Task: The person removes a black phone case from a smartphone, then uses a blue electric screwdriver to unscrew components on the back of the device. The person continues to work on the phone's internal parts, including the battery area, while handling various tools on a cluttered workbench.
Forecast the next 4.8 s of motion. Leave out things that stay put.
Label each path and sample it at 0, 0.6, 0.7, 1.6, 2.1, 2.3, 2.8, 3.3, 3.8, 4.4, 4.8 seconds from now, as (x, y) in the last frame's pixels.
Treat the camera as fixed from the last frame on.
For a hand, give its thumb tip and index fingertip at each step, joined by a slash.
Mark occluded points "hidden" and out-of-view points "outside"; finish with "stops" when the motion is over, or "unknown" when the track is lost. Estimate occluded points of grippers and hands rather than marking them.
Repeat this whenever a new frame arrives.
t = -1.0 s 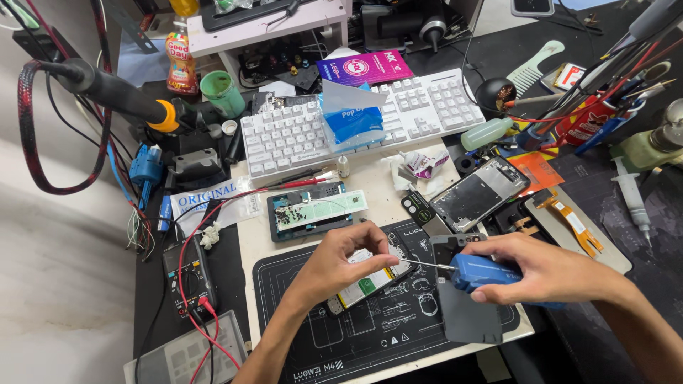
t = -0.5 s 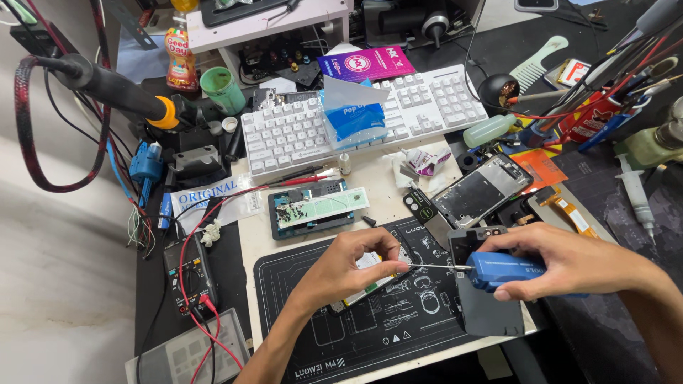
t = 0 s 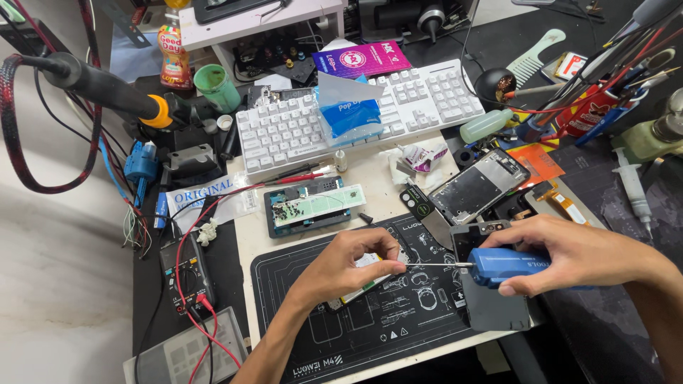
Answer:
blue electric screwdriver: (508, 268) (513, 268) (512, 268) (495, 261) (484, 266) (486, 267) (494, 265) (496, 265) (502, 265) (512, 269) (513, 269)
dark grey phone back cover: (493, 295) (497, 296) (496, 296) (477, 288) (461, 293) (466, 291) (473, 291) (478, 292) (485, 294) (496, 296) (499, 297)
left hand: (403, 272)/(393, 268) (404, 276)/(393, 273) (403, 278)/(392, 274) (392, 248)/(392, 244) (384, 235)/(381, 238) (390, 250)/(384, 244) (396, 259)/(387, 253) (395, 259)/(386, 256) (400, 263)/(391, 257) (407, 275)/(398, 268) (406, 278)/(397, 271)
right hand: (499, 295)/(486, 253) (505, 296)/(486, 257) (506, 297)/(487, 257) (490, 281)/(478, 252) (468, 273)/(462, 251) (471, 280)/(464, 250) (481, 284)/(468, 250) (481, 286)/(473, 248) (495, 289)/(481, 250) (506, 294)/(486, 255) (509, 297)/(489, 257)

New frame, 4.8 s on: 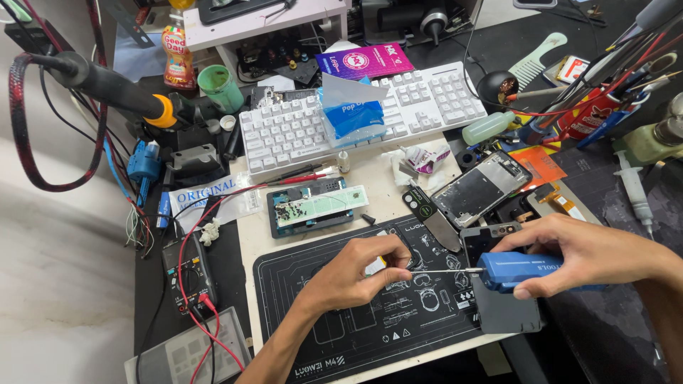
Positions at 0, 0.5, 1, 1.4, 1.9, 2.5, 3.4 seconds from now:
blue electric screwdriver: (518, 270) (549, 250) (510, 267) (502, 268) (501, 271) (497, 269) (502, 264)
dark grey phone back cover: (503, 298) (526, 277) (489, 293) (482, 297) (483, 298) (480, 295) (485, 291)
left hand: (410, 277)/(401, 271) (370, 240)/(367, 240) (403, 254)/(406, 247) (399, 252)/(399, 248) (406, 264)/(398, 253) (402, 262)/(396, 256) (404, 266)/(394, 262)
right hand: (513, 297)/(492, 258) (542, 274)/(527, 241) (505, 285)/(490, 257) (491, 284)/(479, 257) (488, 285)/(477, 255) (487, 287)/(475, 257) (492, 291)/(479, 252)

